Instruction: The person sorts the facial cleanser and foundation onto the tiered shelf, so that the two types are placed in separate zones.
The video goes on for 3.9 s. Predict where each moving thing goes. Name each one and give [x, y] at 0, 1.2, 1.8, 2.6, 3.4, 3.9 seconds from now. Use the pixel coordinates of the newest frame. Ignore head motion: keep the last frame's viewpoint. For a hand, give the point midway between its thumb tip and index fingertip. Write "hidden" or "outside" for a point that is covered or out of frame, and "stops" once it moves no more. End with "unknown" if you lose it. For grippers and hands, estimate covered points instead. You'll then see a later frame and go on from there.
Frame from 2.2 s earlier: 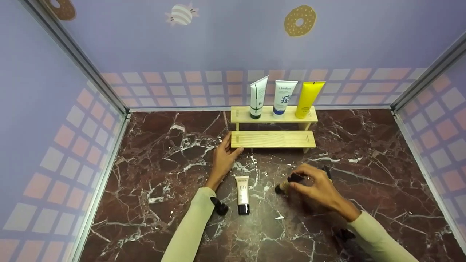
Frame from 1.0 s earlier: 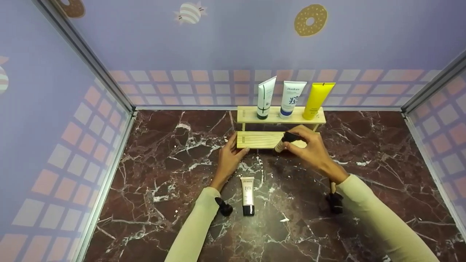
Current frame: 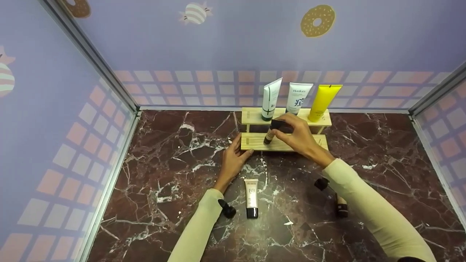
right hand: [270, 125] [274, 128] [306, 140] [343, 157] [342, 178] [339, 183]

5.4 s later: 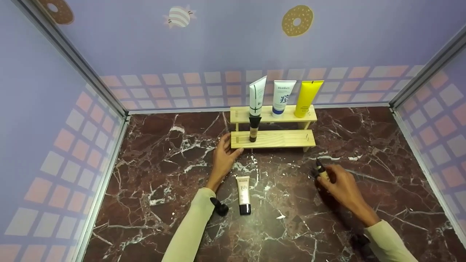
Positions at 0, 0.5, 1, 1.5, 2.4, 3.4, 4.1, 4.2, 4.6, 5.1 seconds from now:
black and tan foundation tube: [323, 175] [319, 166] [312, 153] [299, 143] [286, 130] [280, 126] stops
right hand: [318, 170] [314, 161] [307, 152] [294, 141] [282, 129] [275, 126] [282, 133] [283, 136] [281, 152] [274, 166]

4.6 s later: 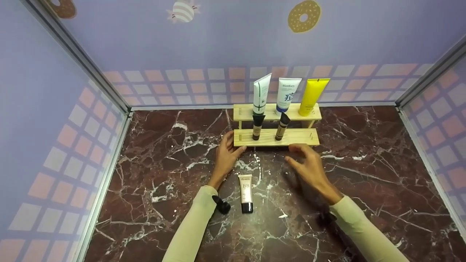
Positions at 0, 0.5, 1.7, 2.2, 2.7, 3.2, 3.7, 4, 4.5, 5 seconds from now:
beige BB cream tube with black cap: [246, 194] [246, 194] [246, 194] [246, 193] [250, 191] [267, 176] [286, 167] [292, 163] [298, 159] [304, 150]
right hand: [285, 150] [277, 165] [249, 179] [244, 179] [248, 178] [266, 168] [284, 160] [291, 157] [297, 151] [302, 144]

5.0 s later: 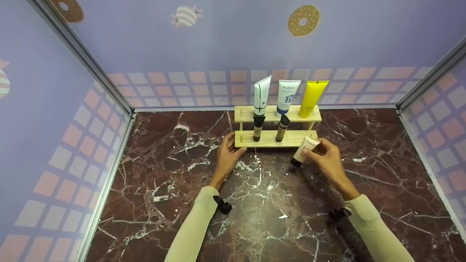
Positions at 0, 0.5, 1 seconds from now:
beige BB cream tube with black cap: [304, 151] [308, 140] [308, 133]
right hand: [302, 145] [306, 135] [307, 127]

